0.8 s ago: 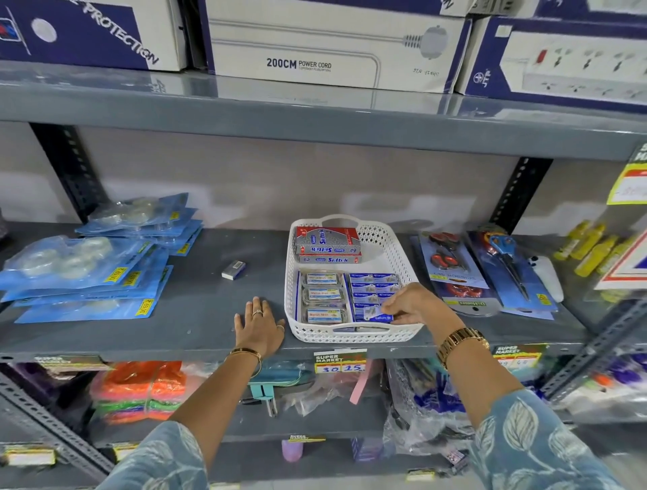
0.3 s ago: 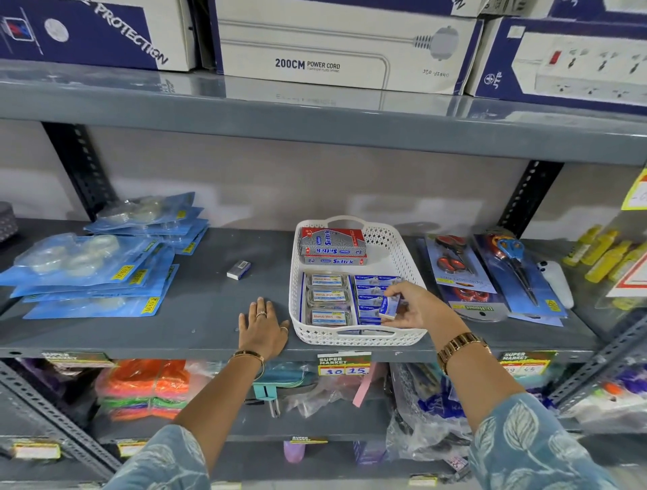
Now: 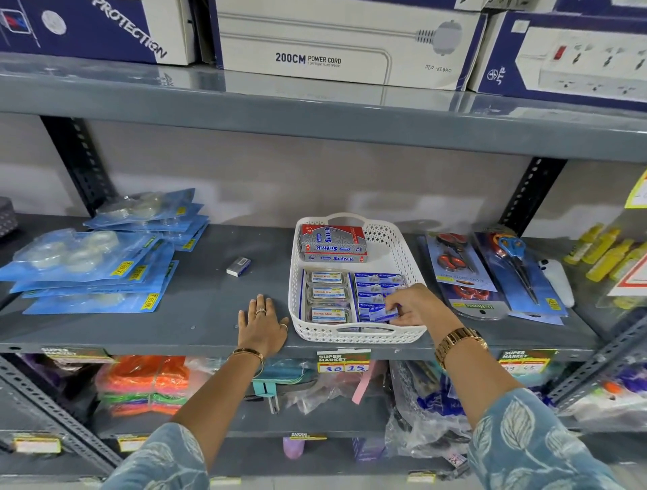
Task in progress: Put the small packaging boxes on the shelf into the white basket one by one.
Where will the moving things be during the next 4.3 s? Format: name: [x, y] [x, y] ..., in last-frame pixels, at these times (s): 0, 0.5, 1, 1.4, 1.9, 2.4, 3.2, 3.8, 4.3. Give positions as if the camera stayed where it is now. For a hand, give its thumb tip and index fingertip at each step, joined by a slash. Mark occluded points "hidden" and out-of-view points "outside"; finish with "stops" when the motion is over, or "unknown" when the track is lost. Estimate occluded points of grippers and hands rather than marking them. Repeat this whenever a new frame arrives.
small blue and white box: [383, 314] [387, 317] [399, 316] [399, 316] [399, 316] [399, 316] [399, 316] hidden hidden
small blue and white box: [239, 267] [239, 267] [239, 267] [239, 267] [235, 267] [240, 270] [362, 277] [405, 317] [401, 318]
left hand: [284, 314]/[267, 294] [284, 314]/[267, 294] [279, 313]/[259, 293] [239, 304]/[215, 287] [233, 300]/[205, 274] [234, 296]/[207, 274] [279, 312]/[269, 290] [291, 320]/[285, 293] [289, 316]/[285, 292]
right hand: [387, 314]/[391, 309] [377, 316]/[388, 311] [379, 307]/[386, 298] [294, 256]/[283, 255] [250, 273]/[229, 253] [245, 271]/[246, 273] [359, 270]/[358, 274] [400, 310]/[395, 306] [406, 310]/[401, 312]

